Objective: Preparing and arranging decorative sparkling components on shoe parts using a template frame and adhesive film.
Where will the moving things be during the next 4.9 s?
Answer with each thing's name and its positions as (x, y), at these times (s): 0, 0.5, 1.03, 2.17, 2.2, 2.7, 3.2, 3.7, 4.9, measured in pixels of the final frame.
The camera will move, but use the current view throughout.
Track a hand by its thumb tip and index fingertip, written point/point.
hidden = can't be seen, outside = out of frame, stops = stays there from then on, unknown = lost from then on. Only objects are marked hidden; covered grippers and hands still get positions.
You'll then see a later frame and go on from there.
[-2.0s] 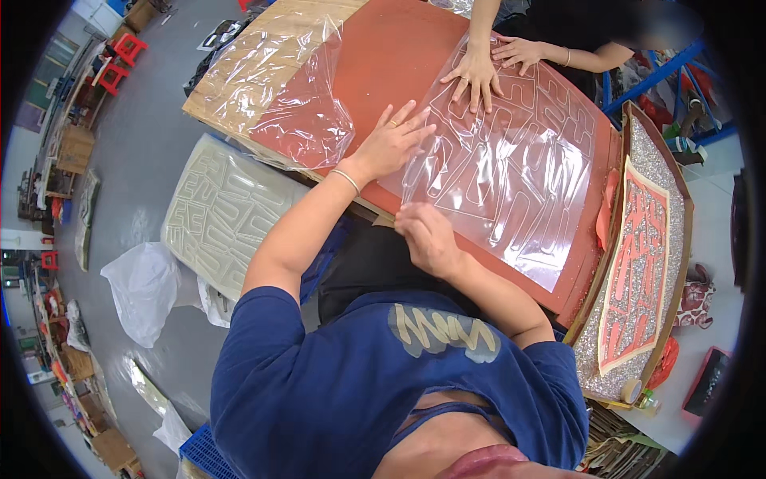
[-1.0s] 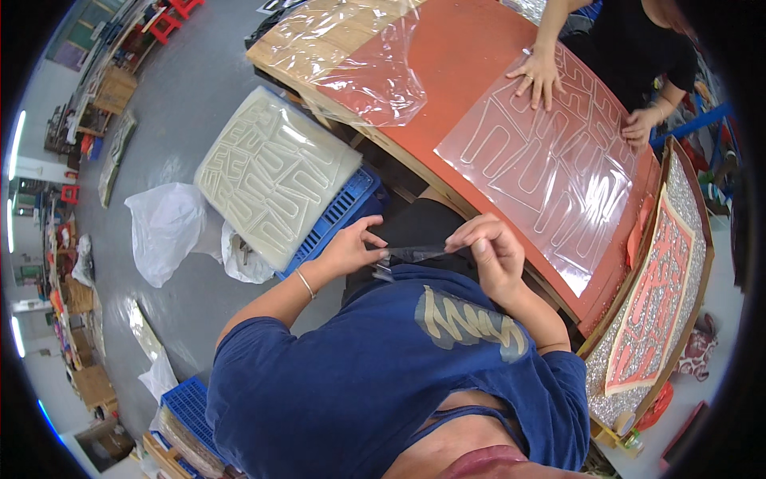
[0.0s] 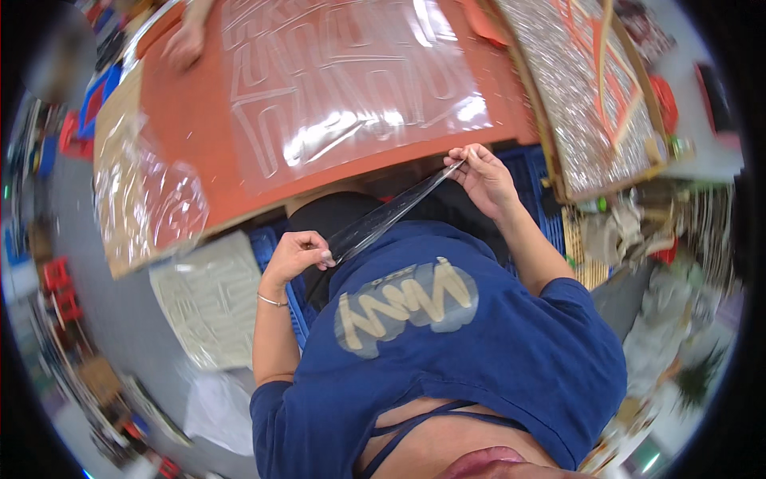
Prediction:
clear adhesive film strip: (393, 212) (504, 216) (578, 200) hidden hidden hidden hidden hidden hidden
pink cut-out template frame with taped border: (598, 66) hidden hidden hidden hidden hidden (330, 8) (345, 10) (356, 57)
left hand: (331, 252)/(326, 253) (467, 214)/(456, 206) (552, 205)/(546, 196) (418, 195)/(418, 190) (411, 195)/(412, 190) (374, 180)/(376, 174) (284, 151)/(270, 131) (250, 73)/(275, 67) (256, 174)/(260, 165)
right hand: (473, 149)/(466, 152) (566, 213)/(558, 210) (615, 198)/(616, 197) (495, 212)/(493, 212) (497, 213)/(496, 212) (439, 173)/(441, 166) (429, 67)/(425, 53) (476, 30)/(462, 32) (495, 113)/(496, 95)

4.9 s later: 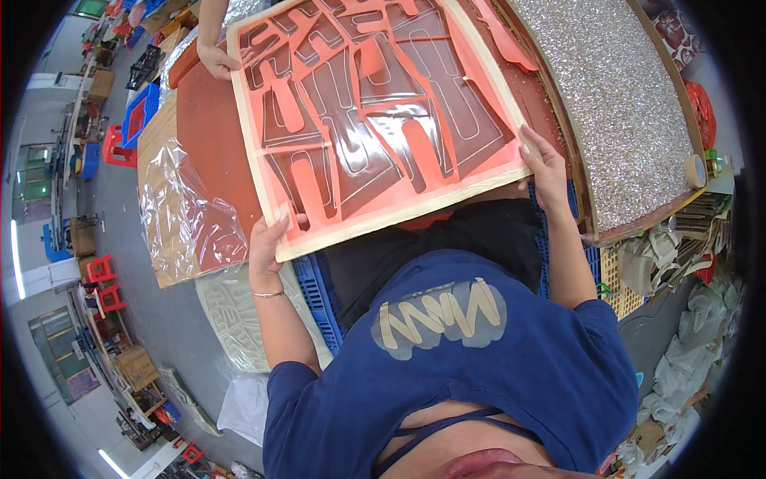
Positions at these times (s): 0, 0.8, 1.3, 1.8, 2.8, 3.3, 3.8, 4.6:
left hand: (287, 216)/(292, 204) (258, 214)/(266, 215) (271, 213)/(277, 219) (273, 214)/(281, 220) (281, 214)/(284, 223) (276, 216)/(281, 225) (284, 213)/(288, 224) (284, 217)/(266, 221)

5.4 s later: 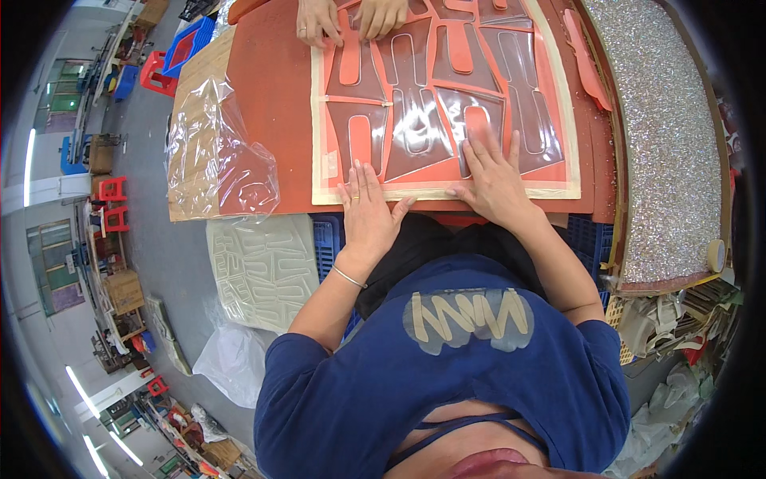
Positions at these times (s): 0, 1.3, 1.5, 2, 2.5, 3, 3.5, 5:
pink cut-out template frame with taped border: (440, 86) (430, 72) (432, 72) (430, 74) (437, 72) stops
left hand: (410, 200)/(369, 164) (514, 219)/(497, 158) unknown
right hand: (454, 187)/(471, 142) (480, 34)/(482, 34) (480, 29)/(481, 31) (478, 32)/(481, 35) (447, 81)/(451, 54) (495, 24)/(490, 13) (503, 22)/(505, 20) (530, 28)/(534, 15)

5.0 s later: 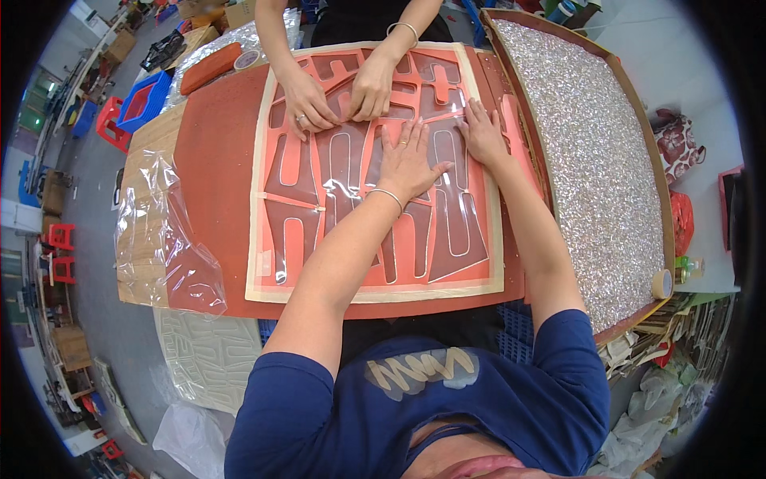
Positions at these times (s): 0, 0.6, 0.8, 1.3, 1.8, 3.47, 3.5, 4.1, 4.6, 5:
long pink insert strip: (512, 126) (507, 129) (508, 133) (465, 162) (450, 187) (447, 200) (445, 201) (434, 210) (423, 219) (423, 219)
left hand: (449, 164)/(423, 123) (444, 164)/(417, 128) (441, 162)/(422, 130) (437, 164)/(418, 166) (422, 157)/(426, 146) (449, 168)/(435, 139) (448, 168)/(435, 139) (455, 147)/(452, 137) (441, 205)/(406, 166) (326, 281)/(272, 262)
right hand: (465, 117)/(469, 101) (498, 136)/(512, 134) (506, 138)/(517, 136) (460, 152)/(459, 157) (449, 172)/(454, 156) (467, 238)/(464, 229) (467, 239)/(464, 230) (459, 137)/(456, 128) (455, 125)/(453, 121) (527, 151)/(532, 145)

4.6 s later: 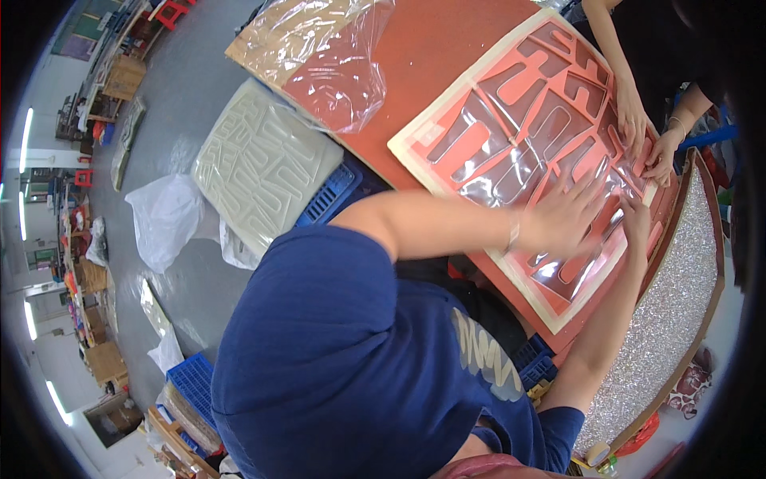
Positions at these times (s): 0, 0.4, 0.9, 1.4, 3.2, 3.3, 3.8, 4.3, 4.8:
long pink insert strip: (646, 262) (646, 259) (512, 208) (537, 178) (535, 155) (536, 157) (533, 158) (544, 155) (544, 155)
left hand: (597, 240)/(606, 190) (464, 196)/(437, 137) (511, 209)/(521, 207) (494, 218)/(497, 228) (502, 191)/(493, 212) (503, 192)/(494, 212) (501, 191)/(496, 205) (503, 202)/(489, 205) (483, 169)/(473, 122)
right hand: (625, 199)/(625, 195) (640, 270)/(645, 270) (495, 253)/(502, 226) (572, 153)/(567, 154) (571, 114)/(571, 111) (570, 120)/(568, 114) (547, 167)/(536, 149) (512, 190)/(521, 169) (454, 200)/(493, 176)

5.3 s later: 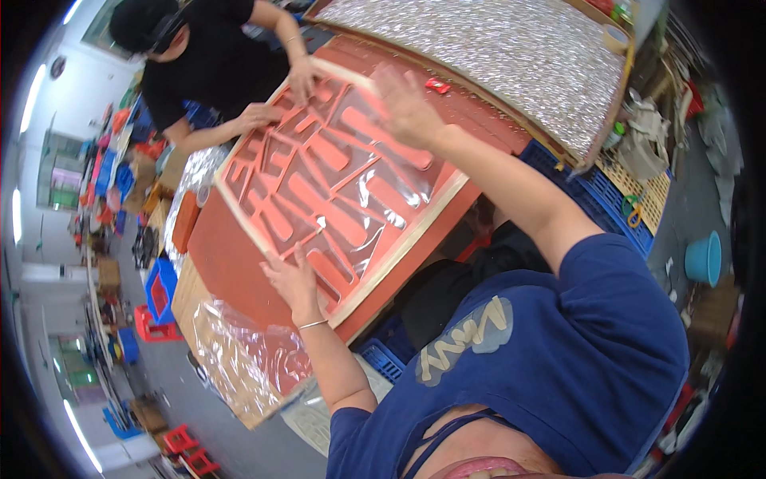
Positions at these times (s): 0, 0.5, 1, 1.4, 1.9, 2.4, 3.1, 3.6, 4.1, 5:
left hand: (301, 247)/(271, 255) (296, 239)/(273, 246) (380, 162)/(351, 160) (418, 164)/(392, 159) (424, 185)/(401, 180) (435, 179)/(415, 172) (291, 308)/(289, 315) (280, 308)/(288, 308) (271, 310)/(282, 311) (293, 319)/(303, 321)
right hand: (374, 129)/(377, 87) (414, 199)/(413, 152) (451, 207)/(440, 174) (462, 203)/(446, 178) (464, 208)/(462, 201) (475, 230)/(489, 212) (459, 213)/(459, 208) (511, 143)/(514, 145) (549, 47)/(564, 41) (481, 83)/(471, 63)

